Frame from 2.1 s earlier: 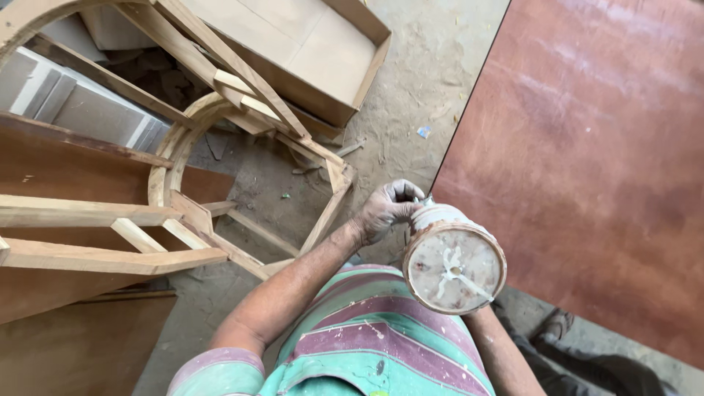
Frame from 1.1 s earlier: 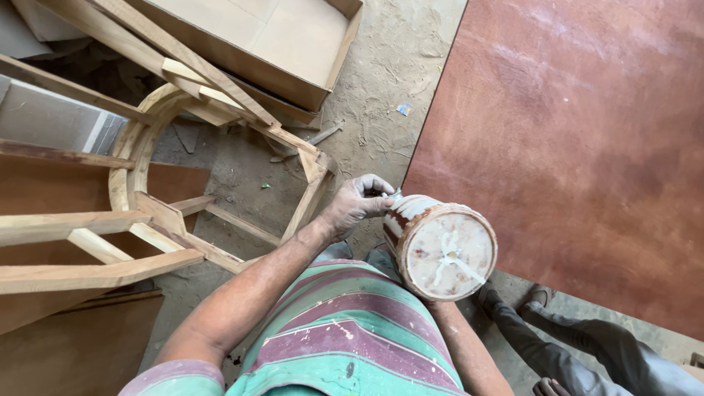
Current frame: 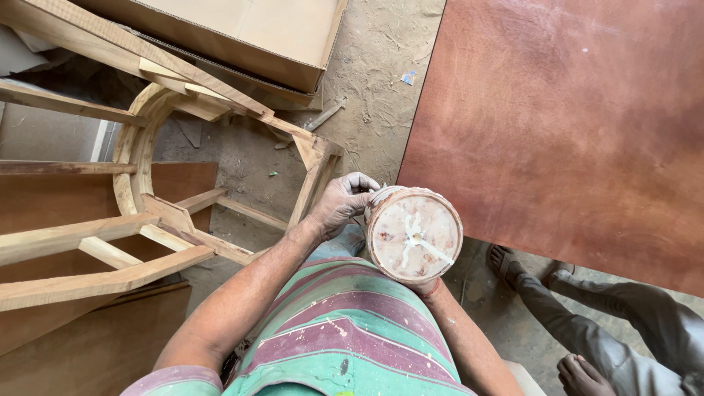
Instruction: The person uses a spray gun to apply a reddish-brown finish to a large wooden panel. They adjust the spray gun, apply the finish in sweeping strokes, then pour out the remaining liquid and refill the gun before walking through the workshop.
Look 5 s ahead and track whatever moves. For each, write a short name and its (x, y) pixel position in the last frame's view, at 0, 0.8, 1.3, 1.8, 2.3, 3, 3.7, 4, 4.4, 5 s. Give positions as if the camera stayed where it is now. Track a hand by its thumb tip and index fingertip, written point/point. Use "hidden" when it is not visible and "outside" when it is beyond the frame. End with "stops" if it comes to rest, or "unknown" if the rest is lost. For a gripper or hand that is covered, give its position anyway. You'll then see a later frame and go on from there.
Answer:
spray gun with white paint cup: (381, 200) (392, 195) (455, 187) (362, 189) (244, 329) outside outside outside outside outside
round paint cup lid: (416, 236) (435, 224) (523, 178) (401, 149) (226, 296) outside outside outside outside outside
left hand: (376, 196)/(377, 189) (381, 189)/(382, 185) (392, 189)/(396, 191) (382, 237)/(323, 186) (280, 350)/(191, 360) outside outside outside outside outside

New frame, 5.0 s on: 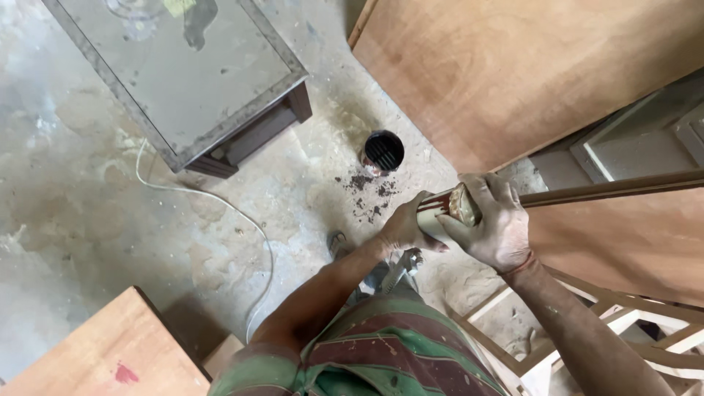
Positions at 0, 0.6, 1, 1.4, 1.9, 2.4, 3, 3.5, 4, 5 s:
spray gun with white paint cup: (433, 213) (428, 228) (425, 220) (410, 208) (379, 195) (359, 174) (359, 164) (360, 164) (368, 152) (399, 128)
round paint cup lid: (463, 207) (464, 218) (455, 214) (487, 181) (458, 228) (432, 272) (430, 272) (428, 275) (432, 273) (455, 255)
dark air hose: hidden hidden hidden hidden (423, 245) (393, 213) (380, 210) (370, 213) (348, 222) (350, 225)
left hand: (446, 252)/(438, 199) (441, 260)/(449, 213) (435, 253)/(442, 201) (418, 242)/(420, 185) (389, 223)/(392, 172) (375, 194)/(362, 161) (367, 179)/(349, 162) (365, 183)/(344, 165) (369, 173)/(350, 154) (393, 151)/(376, 122)
right hand: (441, 219)/(466, 175) (447, 249)/(444, 197) (460, 253)/(442, 192) (490, 225)/(489, 146) (469, 231)/(466, 208) (438, 268)/(437, 253) (434, 269)/(434, 255) (434, 274)/(433, 259) (437, 271)/(436, 255) (468, 255)/(463, 239)

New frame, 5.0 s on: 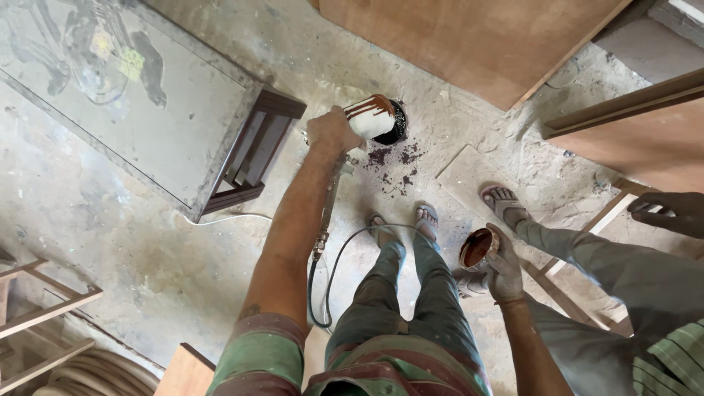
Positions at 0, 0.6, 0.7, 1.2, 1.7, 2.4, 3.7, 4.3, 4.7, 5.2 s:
spray gun with white paint cup: (365, 119) (374, 112) (375, 110) (366, 158) (401, 207) (373, 257) (281, 278) (310, 250) (317, 225) (330, 232)
round paint cup lid: (476, 249) (483, 236) (487, 231) (545, 200) (666, 241) (649, 335) (274, 393) (271, 351) (321, 269) (298, 306)
dark air hose: (343, 249) (344, 249) (341, 247) (331, 263) (321, 278) (302, 308) (221, 350) hidden hidden hidden
left hand: (365, 150)/(338, 122) (372, 144)/(343, 116) (376, 147)/(345, 115) (381, 197)/(368, 122) (398, 251)/(396, 157) (372, 290)/(362, 200) (299, 313)/(263, 245) (322, 285)/(284, 214) (332, 261)/(287, 193) (340, 272)/(308, 199)
right hand: (489, 249)/(486, 221) (495, 234)/(495, 206) (501, 228)/(498, 201) (598, 213)/(554, 173) outside outside/(703, 275) outside/(259, 376) (288, 379)/(247, 313) (313, 304)/(316, 205) (316, 340)/(274, 257)

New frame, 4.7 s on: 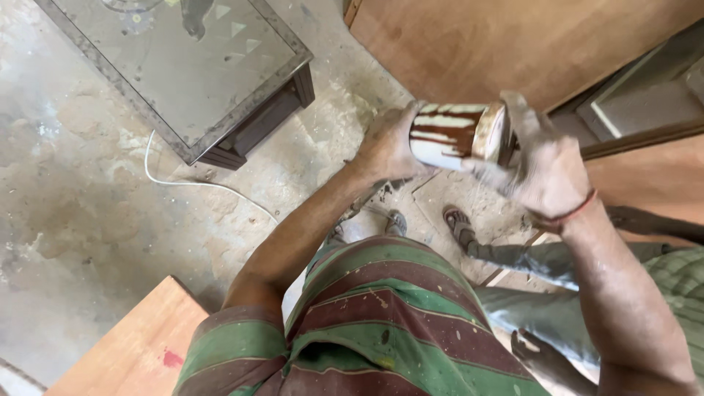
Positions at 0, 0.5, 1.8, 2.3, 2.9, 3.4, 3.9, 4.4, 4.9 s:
spray gun with white paint cup: (442, 135) (435, 151) (599, 174) (671, 169) (592, 205) (603, 191) (658, 203) (657, 211) (662, 222)
round paint cup lid: (493, 137) (477, 156) hidden hidden hidden hidden hidden hidden hidden
dark air hose: hidden hidden (436, 297) (462, 251) (511, 286) (472, 270) (463, 267) (470, 279) (464, 283)
left hand: (439, 169)/(428, 106) (431, 186)/(424, 123) (617, 243)/(598, 134) (456, 279)/(445, 268) (502, 295)/(517, 284) (464, 237)/(453, 224) (490, 256)/(496, 243) (497, 274)/(497, 261) (501, 284)/(498, 257)
right hand: (469, 168)/(513, 89) (468, 192)/(488, 109) (498, 218)/(505, 204) (662, 185)/(647, 158) (579, 210)/(577, 187) (571, 199)/(590, 182) (595, 234)/(562, 199) (584, 238)/(577, 204) (581, 238)/(585, 213)

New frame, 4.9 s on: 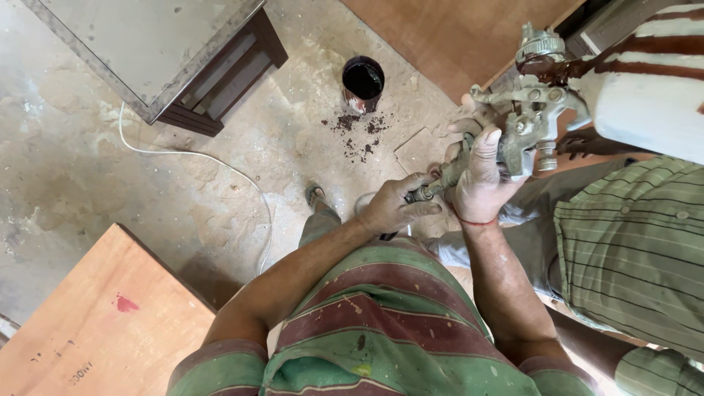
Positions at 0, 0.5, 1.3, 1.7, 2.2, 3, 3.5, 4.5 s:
spray gun with white paint cup: (583, 97) (586, 106) (586, 103) (592, 104) (601, 136) (579, 172) (482, 181) (267, 55)
dark air hose: (398, 215) (411, 215) (404, 211) (407, 208) (385, 207) (388, 152) (422, 242) (206, 125)
left hand: (435, 212)/(438, 186) (439, 210)/(438, 201) (438, 216)/(445, 186) (437, 212)/(440, 198) (401, 186)/(392, 185) (429, 173)/(416, 175) (459, 199)/(448, 197) (163, 173)/(157, 165)
right hand: (490, 130)/(505, 105) (491, 140)/(509, 113) (504, 132)/(529, 103) (532, 127)/(533, 104) (528, 161)/(552, 137) (515, 187)/(513, 170) (460, 202)/(454, 183) (255, 106)/(259, 97)

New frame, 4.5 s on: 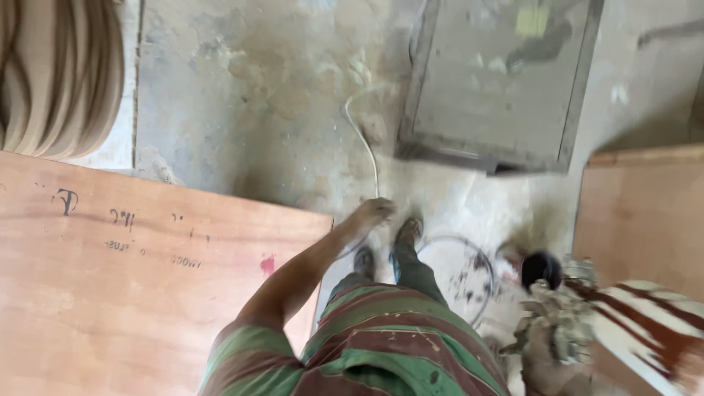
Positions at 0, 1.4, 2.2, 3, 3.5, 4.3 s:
spray gun with white paint cup: (605, 319) outside outside outside outside outside
left hand: (401, 224)/(407, 218) outside outside outside outside outside
right hand: (541, 315)/(547, 310) outside outside outside outside outside

